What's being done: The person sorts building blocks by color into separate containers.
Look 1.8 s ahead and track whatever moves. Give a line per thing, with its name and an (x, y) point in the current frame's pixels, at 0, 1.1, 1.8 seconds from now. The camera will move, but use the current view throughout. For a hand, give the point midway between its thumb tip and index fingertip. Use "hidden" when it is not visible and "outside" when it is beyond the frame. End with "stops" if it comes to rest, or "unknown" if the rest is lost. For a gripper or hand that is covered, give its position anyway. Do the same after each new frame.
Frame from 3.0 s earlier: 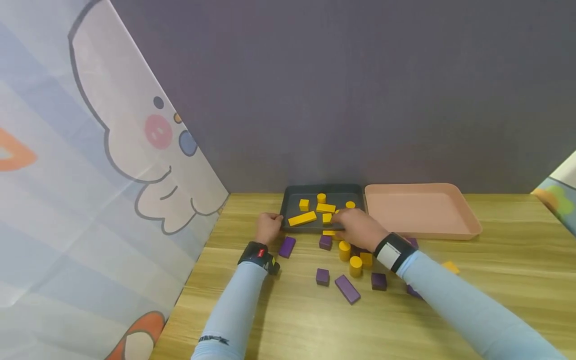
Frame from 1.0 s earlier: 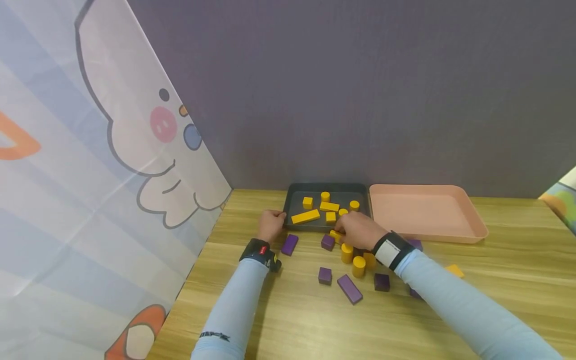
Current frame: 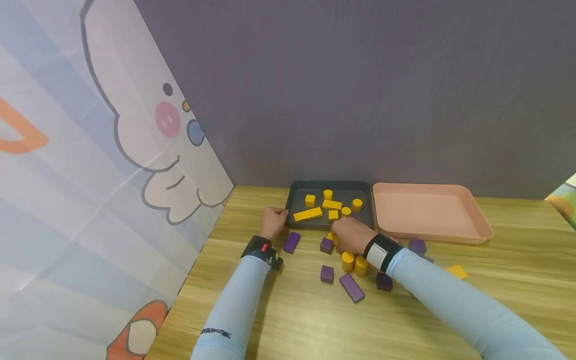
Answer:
flat yellow rectangular block: (333, 237) (340, 213) (341, 193)
right hand: (337, 250) (335, 221) (343, 194)

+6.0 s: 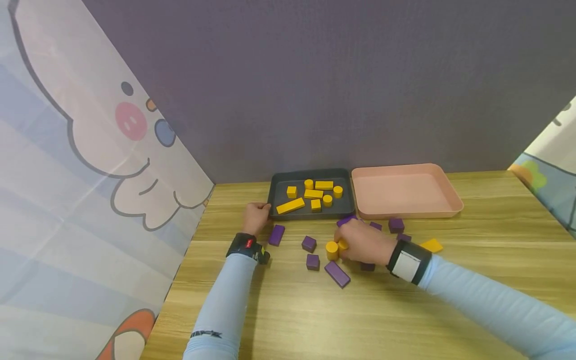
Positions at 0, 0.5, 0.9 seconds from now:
tall yellow cylinder block: (343, 244) (342, 227) (337, 180)
right hand: (340, 255) (338, 232) (332, 185)

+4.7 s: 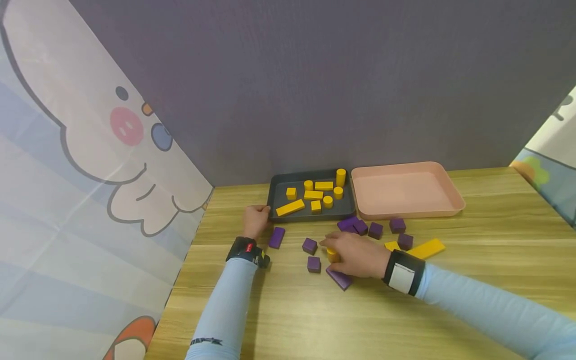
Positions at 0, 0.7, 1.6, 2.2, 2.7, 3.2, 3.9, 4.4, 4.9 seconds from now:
tall yellow cylinder block: (332, 254) (334, 253) (342, 189) (340, 195) (342, 199) stops
right hand: (324, 262) (329, 262) (337, 194) (339, 198) (342, 198) (344, 197) (349, 235) (355, 256) (351, 256)

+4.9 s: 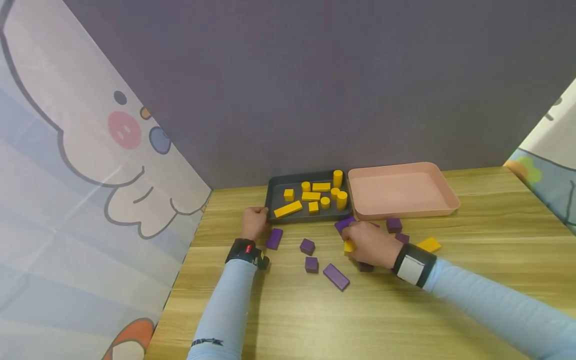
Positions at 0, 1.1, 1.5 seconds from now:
yellow cube block: (348, 246) (330, 234) (307, 196)
right hand: (348, 256) (327, 240) (305, 202)

